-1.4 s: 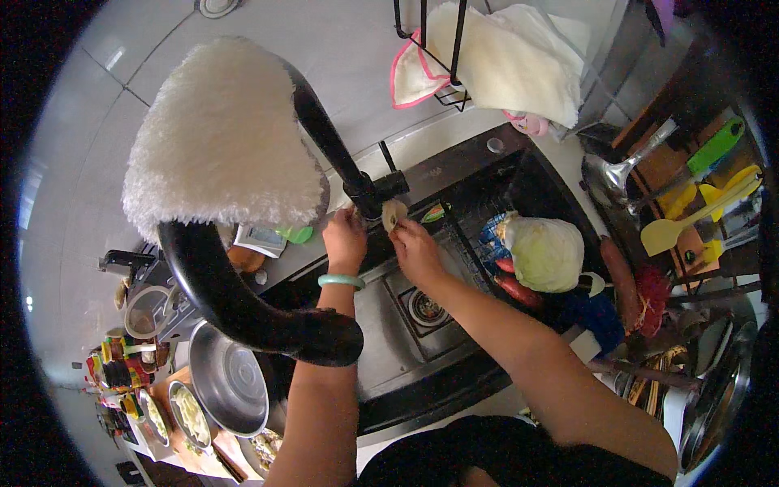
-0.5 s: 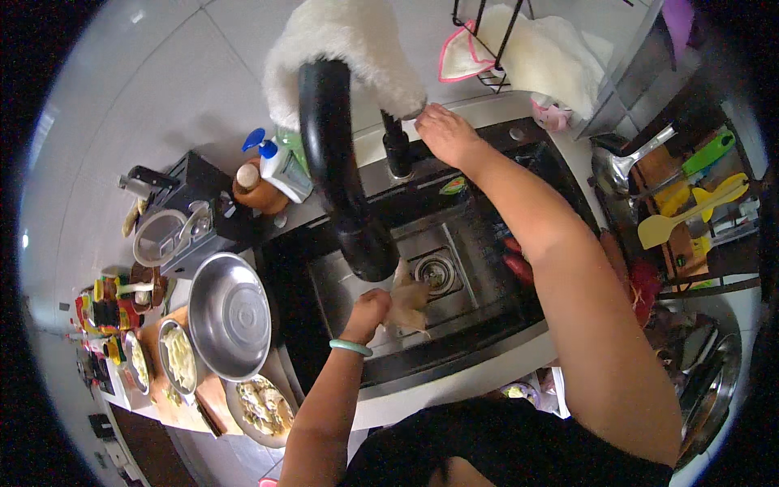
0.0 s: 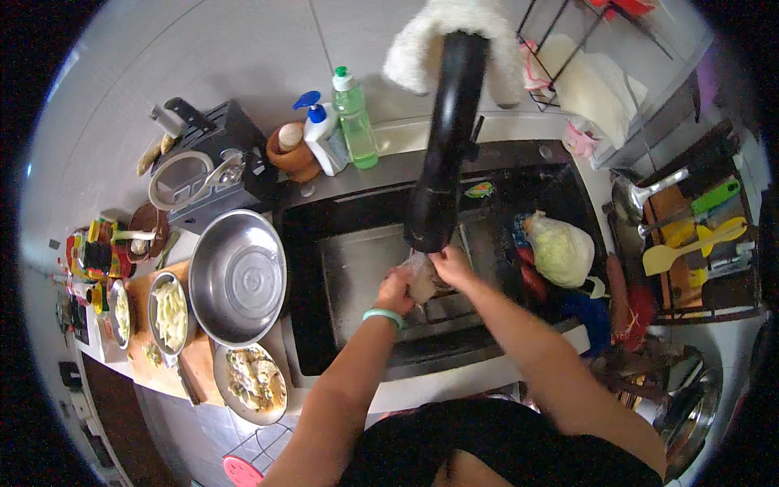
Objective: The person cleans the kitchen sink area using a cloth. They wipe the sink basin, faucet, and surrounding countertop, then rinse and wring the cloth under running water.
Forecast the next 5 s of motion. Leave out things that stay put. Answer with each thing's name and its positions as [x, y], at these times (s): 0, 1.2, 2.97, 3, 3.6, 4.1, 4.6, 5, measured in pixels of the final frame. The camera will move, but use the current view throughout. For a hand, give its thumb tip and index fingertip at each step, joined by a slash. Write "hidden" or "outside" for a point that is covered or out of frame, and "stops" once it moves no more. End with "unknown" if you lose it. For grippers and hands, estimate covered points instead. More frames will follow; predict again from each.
small beige cleaning cloth: [421, 281] [424, 256] [418, 284] [418, 284] [426, 275] [434, 268] [424, 266] [421, 297]
left hand: [413, 270]/[418, 264] [409, 258]/[426, 261] [428, 271]/[425, 279] [428, 270]/[425, 279] [409, 249]/[421, 261] [452, 292]/[429, 243] [439, 285]/[435, 268] [435, 288]/[436, 286]
right hand: [431, 248]/[430, 251] [409, 250]/[415, 252] [472, 119]/[481, 118] [469, 119]/[476, 118] [422, 296]/[418, 265] [436, 274]/[436, 260] [426, 273]/[426, 259] [434, 287]/[412, 270]

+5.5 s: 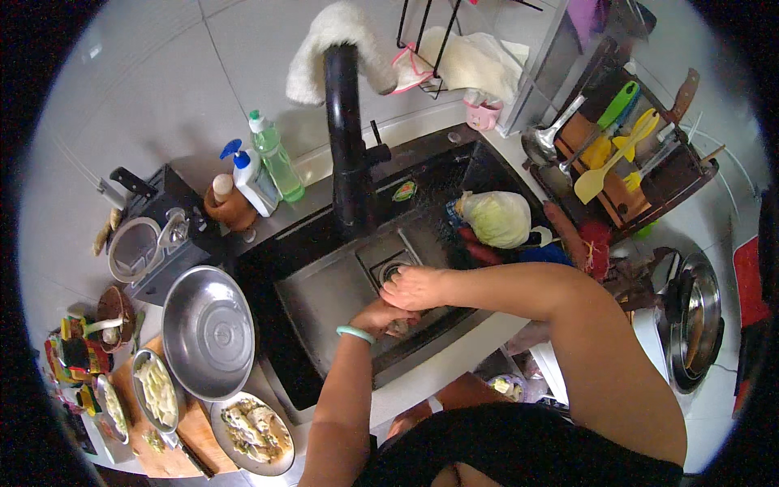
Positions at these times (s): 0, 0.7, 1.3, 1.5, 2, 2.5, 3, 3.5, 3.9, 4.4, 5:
small beige cleaning cloth: [398, 323] [373, 269] [384, 269] [374, 272] hidden hidden hidden [375, 263] [378, 255] [379, 262] [404, 271]
left hand: [416, 314]/[415, 309] [379, 279]/[358, 263] [379, 274]/[368, 265] [391, 281]/[384, 279] [409, 279]/[398, 282] [373, 260]/[354, 251] [375, 266]/[367, 249] [368, 265]/[361, 248] [370, 270]/[354, 247] [345, 253]/[348, 256] [396, 239]/[389, 232]
right hand: [399, 299]/[389, 290] [384, 269]/[385, 266] [397, 284]/[394, 274] [396, 272]/[377, 254] [389, 259]/[391, 253] [383, 251]/[381, 244] [385, 270]/[381, 267] [380, 273]/[375, 269] [384, 273]/[376, 248] [406, 268]/[382, 240] [380, 253]/[378, 262]

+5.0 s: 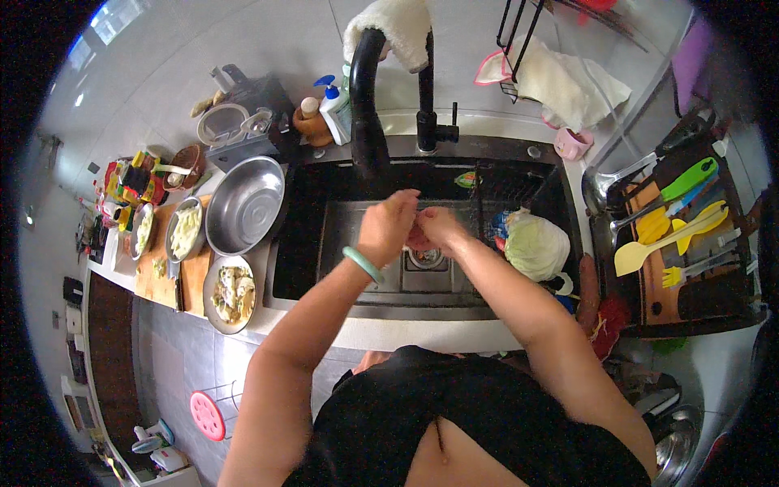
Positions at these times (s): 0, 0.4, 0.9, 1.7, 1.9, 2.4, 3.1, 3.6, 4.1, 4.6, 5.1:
small beige cleaning cloth: [417, 237] [421, 204] [447, 222] [457, 137] [454, 136] [452, 137] [476, 149] [526, 160] [481, 139] [477, 126] [438, 118]
left hand: [417, 204]/[418, 197] [445, 226]/[449, 190] [447, 185]/[463, 175] [417, 230]/[423, 234] [421, 235]/[425, 238] [420, 230]/[425, 234] [421, 235]/[422, 239] [436, 242]/[439, 244] [457, 189]/[453, 163] [449, 191]/[449, 162] [392, 155]/[399, 143]
right hand: [410, 214]/[405, 222] [430, 198]/[415, 202] [434, 212]/[433, 195] [456, 147]/[455, 127] [453, 144]/[452, 124] [429, 164]/[443, 151] [455, 162]/[463, 145] [518, 171]/[535, 158] [469, 164]/[477, 145] [460, 148]/[463, 130] [443, 137]/[433, 127]

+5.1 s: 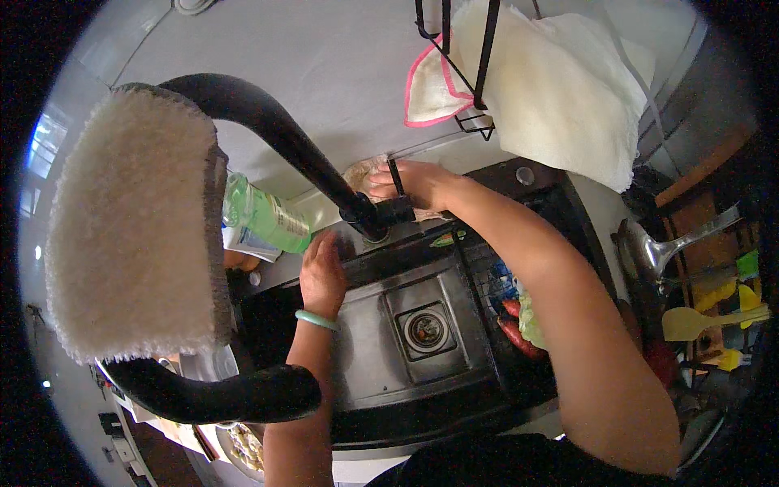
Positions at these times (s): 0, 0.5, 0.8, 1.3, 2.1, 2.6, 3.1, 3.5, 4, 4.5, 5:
small beige cleaning cloth: [371, 177] [369, 185] [340, 217] [372, 190] [380, 194] [363, 189] [367, 184] [364, 189] [379, 195] [379, 189] [395, 227]
left hand: [334, 254]/[336, 235] [340, 234]/[346, 212] [337, 265]/[340, 243] [345, 243]/[347, 221] [341, 249]/[347, 231] [346, 221]/[348, 198] [350, 232]/[352, 212] [350, 218]/[355, 191] [358, 255]/[349, 225] [350, 242]/[342, 220] [364, 260]/[355, 228]
right hand: [389, 200]/[370, 193] [411, 212]/[392, 199] [393, 208]/[371, 200] [405, 194]/[387, 187] [421, 207]/[411, 200] [394, 193]/[379, 182] [391, 204]/[374, 198] [387, 194]/[370, 185] [408, 219]/[399, 202] [416, 210]/[408, 194] [394, 266]/[397, 240]

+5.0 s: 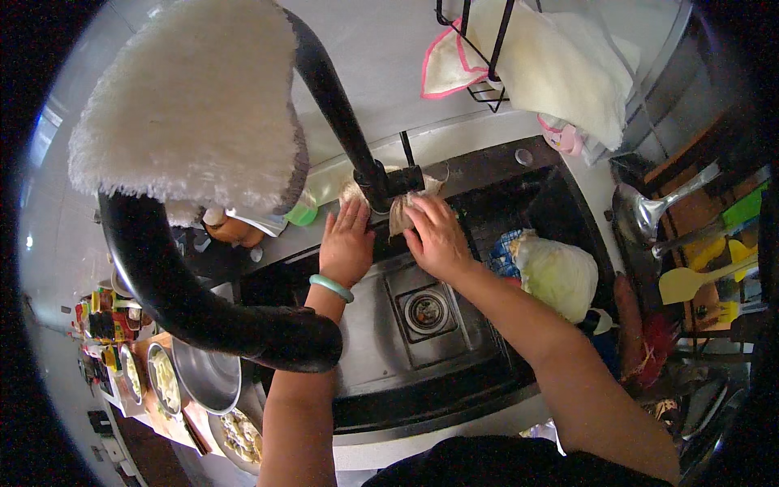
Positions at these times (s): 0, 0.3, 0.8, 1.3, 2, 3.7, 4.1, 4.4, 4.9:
small beige cleaning cloth: [404, 201] [391, 170] [356, 197] [348, 193] [416, 214] [416, 179] [419, 184] [408, 189] [415, 190]
left hand: [371, 234]/[363, 202] [383, 220]/[359, 184] [365, 246]/[357, 214] [355, 266]/[356, 248] [357, 246]/[345, 213] [366, 263]/[345, 217] [370, 264]/[346, 213] [369, 267]/[343, 215] [369, 270]/[344, 216]
right hand: [403, 238]/[406, 212] [392, 231]/[407, 190] [379, 253]/[364, 227] [333, 231]/[331, 210] [445, 212]/[433, 206] [391, 170]/[408, 163] [408, 190]/[412, 191] [391, 161]/[402, 170] [398, 194]/[408, 194]

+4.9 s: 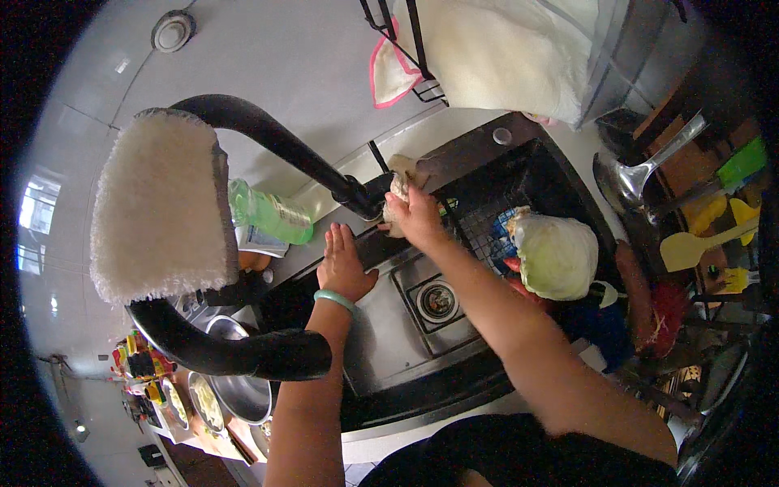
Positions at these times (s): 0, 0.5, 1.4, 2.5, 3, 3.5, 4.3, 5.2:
small beige cleaning cloth: [400, 189] [406, 193] [389, 198] [394, 200] [373, 204] [373, 201] [374, 201] [379, 218]
right hand: [384, 196]/[396, 193] [392, 217]/[400, 193] [390, 162]/[388, 164] [385, 206]/[389, 204] [380, 213]/[372, 191] [379, 186]/[379, 175] [380, 181]/[379, 174] [370, 197]/[367, 199]

